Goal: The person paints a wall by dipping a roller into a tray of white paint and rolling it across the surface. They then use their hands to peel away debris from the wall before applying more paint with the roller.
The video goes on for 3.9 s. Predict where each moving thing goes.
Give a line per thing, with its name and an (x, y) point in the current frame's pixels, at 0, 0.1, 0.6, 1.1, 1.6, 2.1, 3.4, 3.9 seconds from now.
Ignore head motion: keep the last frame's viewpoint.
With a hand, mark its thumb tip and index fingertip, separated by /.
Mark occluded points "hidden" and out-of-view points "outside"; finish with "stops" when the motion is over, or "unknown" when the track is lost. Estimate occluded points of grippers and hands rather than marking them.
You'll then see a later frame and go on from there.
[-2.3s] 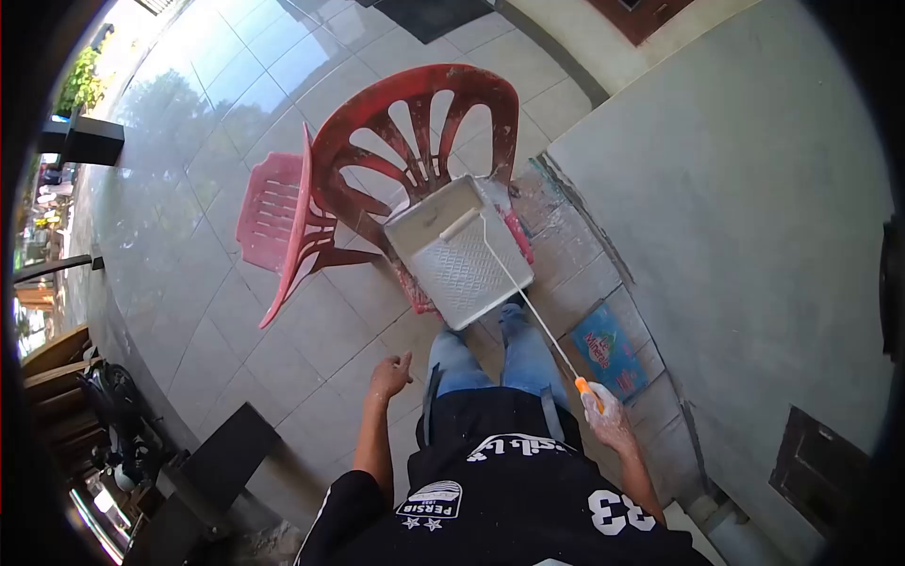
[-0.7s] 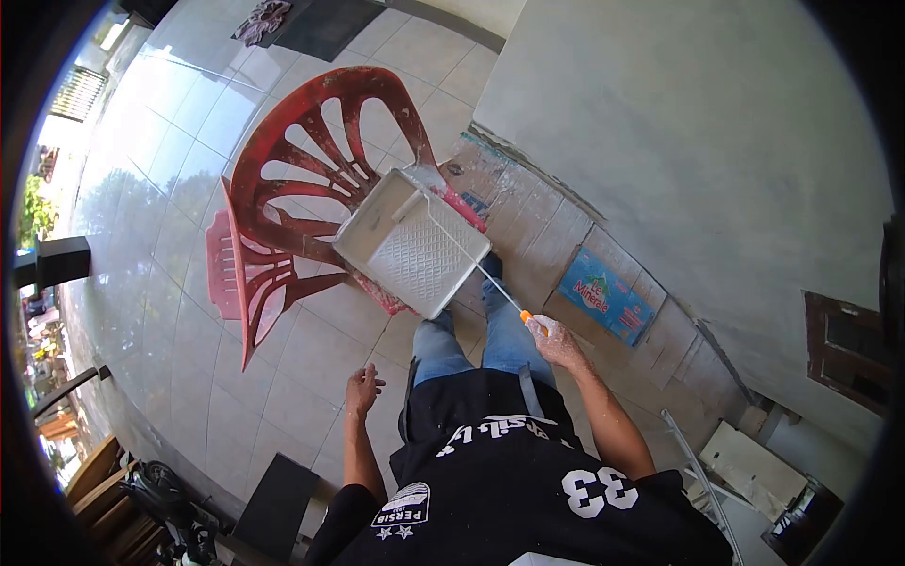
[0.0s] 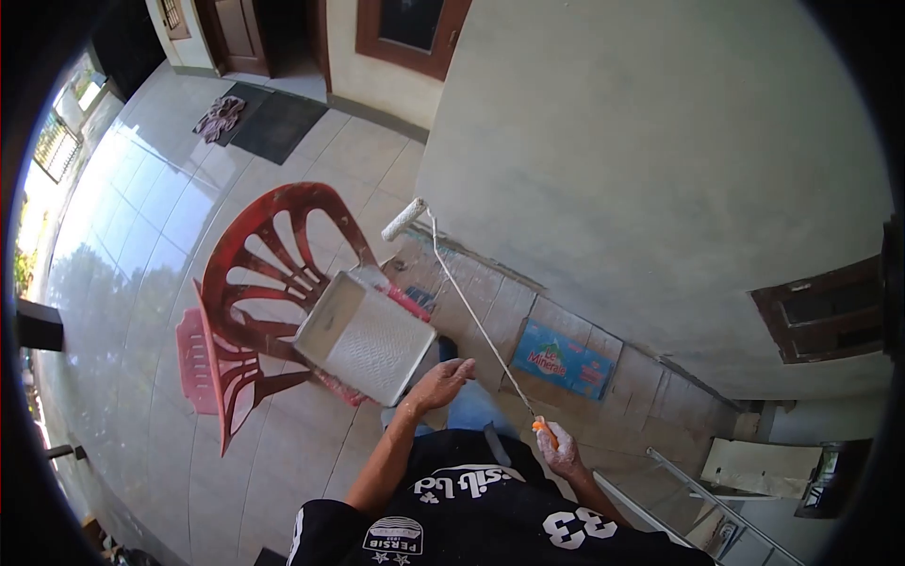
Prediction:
long paint roller with orange handle: (471, 311) (489, 282) (617, 117) outside outside outside outside (611, 11)
left hand: (472, 363)/(472, 366) (513, 334)/(512, 335) (637, 180)/(634, 189) (509, 134)/(507, 137) unknown
right hand: (540, 434)/(538, 427) (544, 421)/(542, 414) (620, 308)/(616, 296) (583, 113)/(564, 127) (526, 37)/(494, 61) (494, 67)/(465, 93) (610, 27)/(564, 52) (556, 119)/(525, 136)

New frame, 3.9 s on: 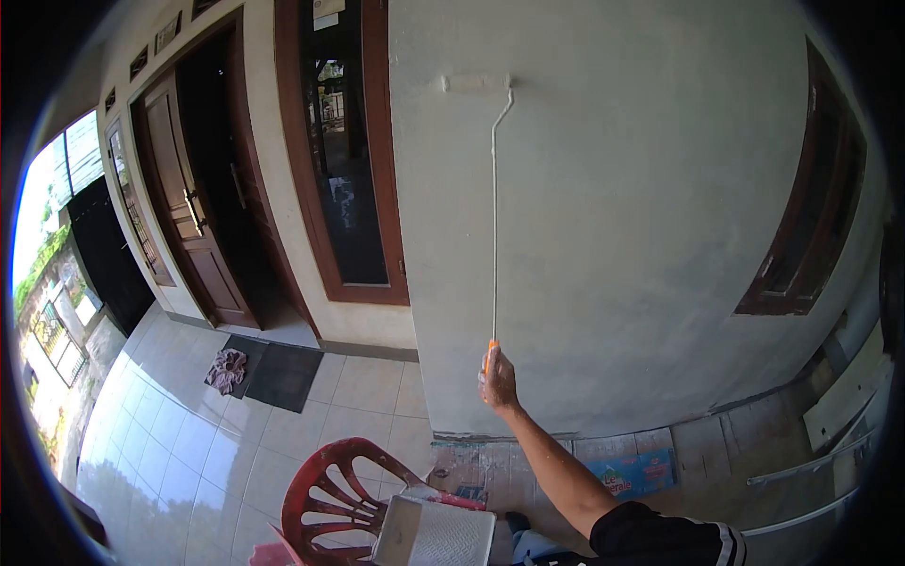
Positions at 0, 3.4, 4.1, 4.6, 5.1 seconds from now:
long paint roller with orange handle: (495, 233) (471, 428) (467, 536) stops
right hand: (497, 346)/(484, 364) (492, 508)/(489, 520) (529, 548)/(534, 544) (537, 542)/(545, 538) (536, 547)/(544, 544)

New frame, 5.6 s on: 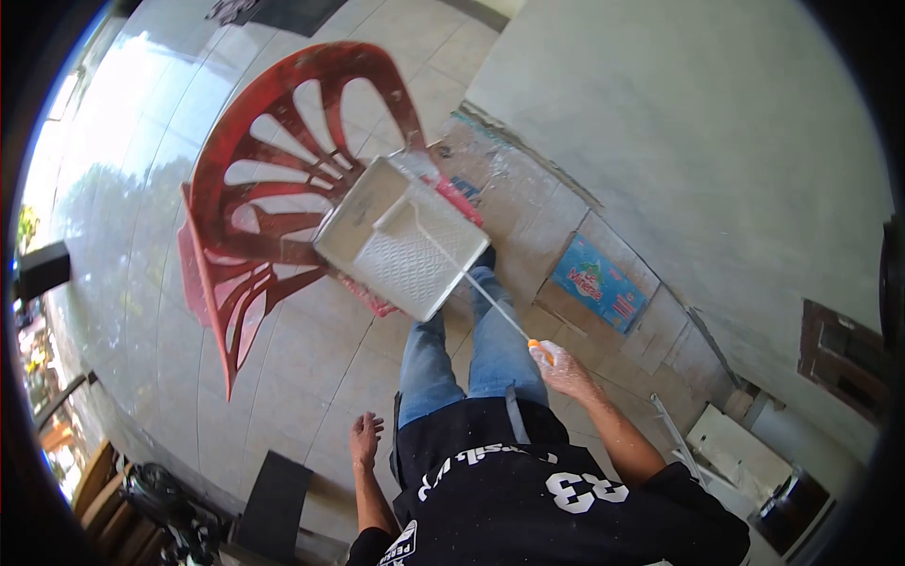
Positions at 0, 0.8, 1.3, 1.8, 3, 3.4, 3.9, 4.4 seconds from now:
long paint roller with orange handle: (464, 272) (501, 283) (559, 156) (545, 133) (551, 163) (525, 108) (582, 119) (667, 128)
left hand: (368, 412)/(375, 416) (398, 367)/(405, 375) (535, 277)/(528, 277) (498, 231)/(497, 236) (529, 295)/(521, 299) (465, 219)/(458, 222) (553, 234)/(545, 237) (697, 210)/(684, 198)
right hand: (540, 350)/(542, 351) (563, 390)/(557, 406) (486, 292)/(499, 276) (467, 257)/(482, 239) (546, 348)/(535, 326) (587, 347)/(586, 340) (583, 302)/(589, 274) (687, 294)/(697, 276)

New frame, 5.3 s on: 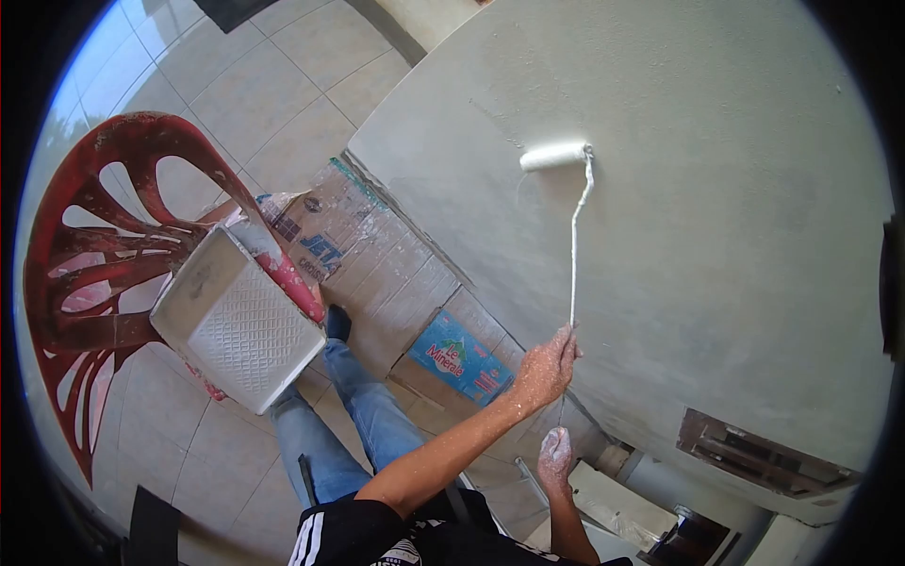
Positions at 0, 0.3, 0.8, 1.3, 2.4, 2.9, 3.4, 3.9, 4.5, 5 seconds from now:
long paint roller with orange handle: (574, 283) (521, 188) (533, 206) (566, 216) (597, 256) (610, 290) (602, 311) (574, 275) (550, 269) (525, 256)
left hand: (568, 338)/(569, 318) (540, 258)/(539, 235) (545, 276)/(544, 255) (571, 292)/(573, 265) (592, 322)/(597, 294) (593, 351)/(600, 324) (591, 365)/(596, 339) (570, 333)/(574, 312) (543, 320)/(544, 299) (520, 302)/(520, 284)
right hand: (550, 428)/(549, 430) (533, 378)/(532, 382) (538, 390)/(537, 397) (553, 403)/(551, 409) (569, 415)/(566, 423) (567, 428)/(565, 436) (570, 435)/(569, 440) (564, 412)/(565, 416) (541, 407)/(542, 412) (520, 392)/(522, 398)

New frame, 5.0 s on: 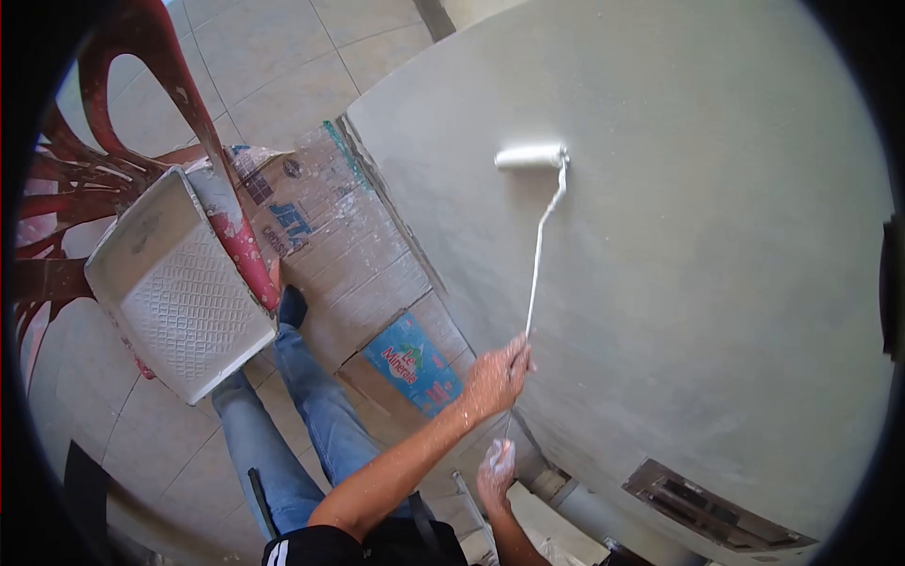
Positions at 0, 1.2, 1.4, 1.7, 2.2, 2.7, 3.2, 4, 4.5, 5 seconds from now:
long paint roller with orange handle: (534, 283) (531, 218) (532, 264) (563, 341) (561, 352) (540, 314) (503, 278) (479, 247) (499, 265) (517, 269)
left hand: (526, 340)/(527, 317) (543, 277)/(546, 253) (541, 334)/(545, 311) (551, 396)/(560, 373) (552, 404)/(560, 385) (527, 367)/(532, 346) (500, 320)/(503, 308) (480, 299)/(482, 284) (497, 315)/(501, 299) (510, 329)/(514, 310)
right hand: (496, 433)/(496, 439) (526, 406)/(526, 416) (508, 428)/(510, 428) (519, 470)/(519, 469) (522, 475)/(522, 475) (501, 447)/(503, 450) (480, 418)/(483, 422) (466, 399)/(469, 403) (483, 414)/(486, 419) (492, 422)/(492, 426)

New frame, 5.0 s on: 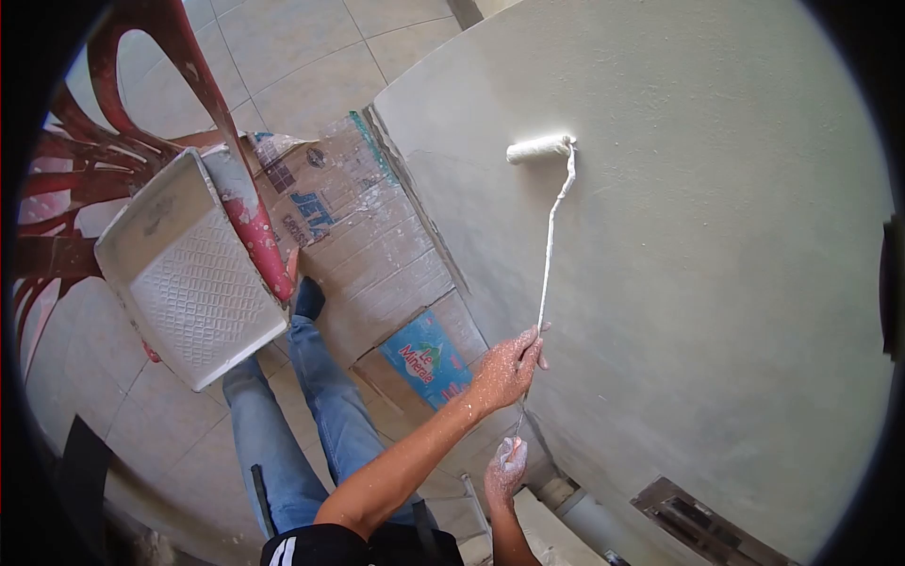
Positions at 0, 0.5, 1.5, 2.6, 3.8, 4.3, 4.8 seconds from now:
long paint roller with orange handle: (546, 272) (551, 298) (209, 370) (189, 394) (264, 392) (465, 238) (504, 255)
left hand: (536, 336)/(541, 316) (543, 357)/(549, 340) (222, 397)/(237, 393) (204, 397)/(217, 391) (283, 447)/(296, 436) (458, 288)/(461, 283) (496, 297)/(499, 285)
right hand: (508, 433)/(507, 436) (514, 444)/(514, 446) (308, 505)/(320, 520) (269, 517)/(285, 535) (348, 538)/(355, 545) (426, 407)/(428, 409) (482, 401)/(485, 407)

